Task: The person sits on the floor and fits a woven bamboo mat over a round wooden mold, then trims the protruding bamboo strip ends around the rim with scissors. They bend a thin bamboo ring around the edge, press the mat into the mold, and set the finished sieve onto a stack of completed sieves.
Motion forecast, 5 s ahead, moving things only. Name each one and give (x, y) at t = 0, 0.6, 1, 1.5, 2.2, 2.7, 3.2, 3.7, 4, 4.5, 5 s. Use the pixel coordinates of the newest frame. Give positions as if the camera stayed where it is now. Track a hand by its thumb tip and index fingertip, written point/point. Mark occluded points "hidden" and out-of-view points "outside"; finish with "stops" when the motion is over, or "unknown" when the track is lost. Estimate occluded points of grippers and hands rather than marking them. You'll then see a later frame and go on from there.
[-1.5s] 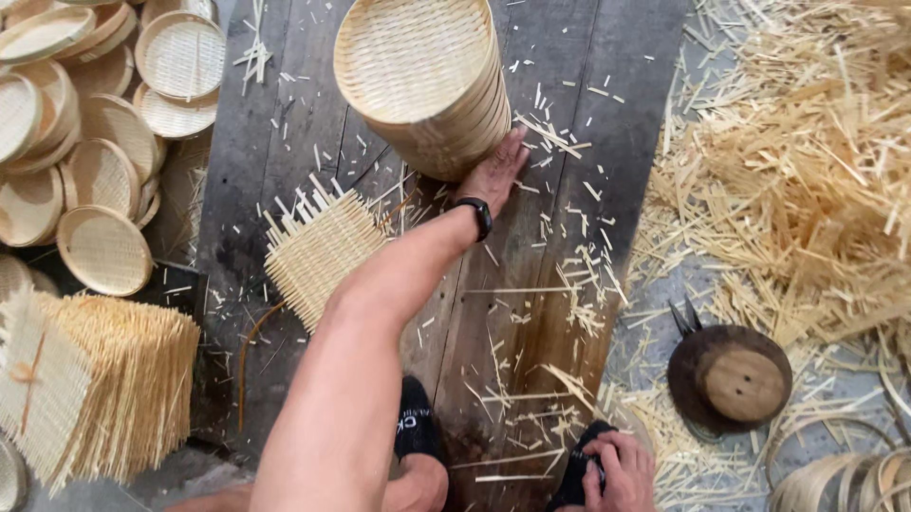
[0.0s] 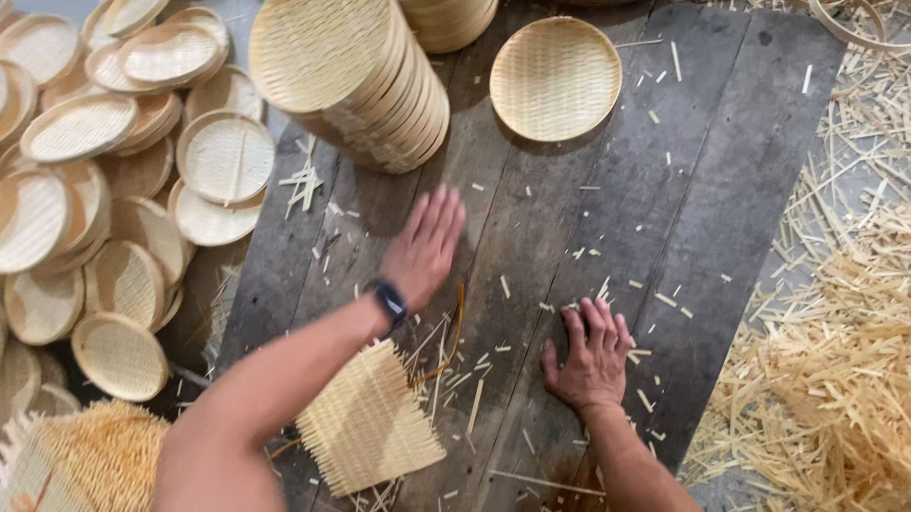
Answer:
square woven bamboo mat: (369, 418) (369, 418) (369, 418) (369, 418) (369, 418) (369, 418) (369, 418) (369, 418) (369, 418) (369, 418) (353, 445)
left hand: (434, 248)/(455, 205) outside/(282, 487) outside outside outside outside outside outside outside outside/(349, 462) (341, 510)/(319, 501)
right hand: (549, 346)/(568, 307) (715, 473)/(828, 446) outside outside outside outside outside outside outside outside outside

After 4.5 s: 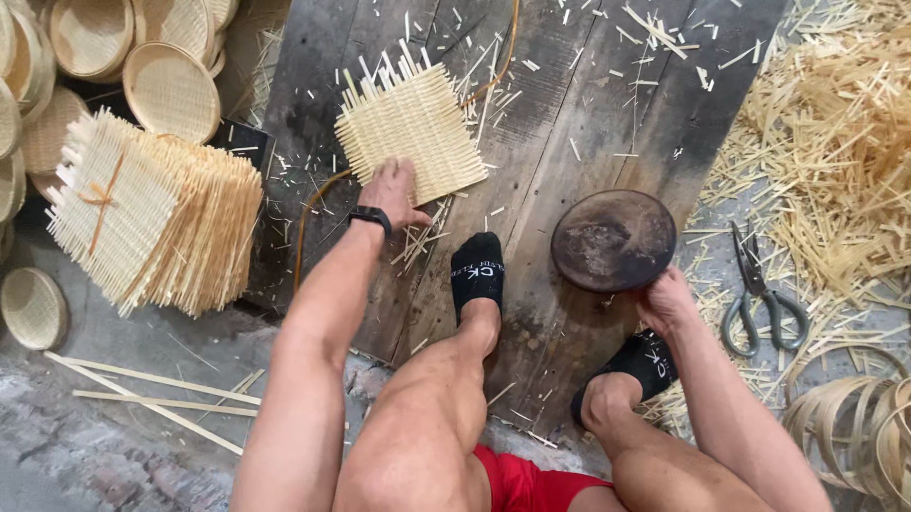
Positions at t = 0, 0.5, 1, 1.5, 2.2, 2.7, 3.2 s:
round dark wooden mold: (613, 242) (599, 255) (599, 255) (599, 255) (599, 255) hidden hidden
square woven bamboo mat: (411, 137) (407, 174) (391, 172) (338, 125) (370, 65) (627, 233) (585, 262)
left hand: (429, 208)/(412, 155) (403, 203)/(380, 203) (338, 181)/(330, 185) (270, 146)/(258, 154) (268, 70)/(263, 79) (592, 203)/(584, 187) (552, 247)/(547, 229)
right hand: (630, 247)/(620, 239) (638, 300)/(621, 296) (629, 308)/(618, 301) (636, 304)/(624, 296) (652, 295)/(639, 287) (695, 265)/(696, 252) (642, 279)/(651, 274)

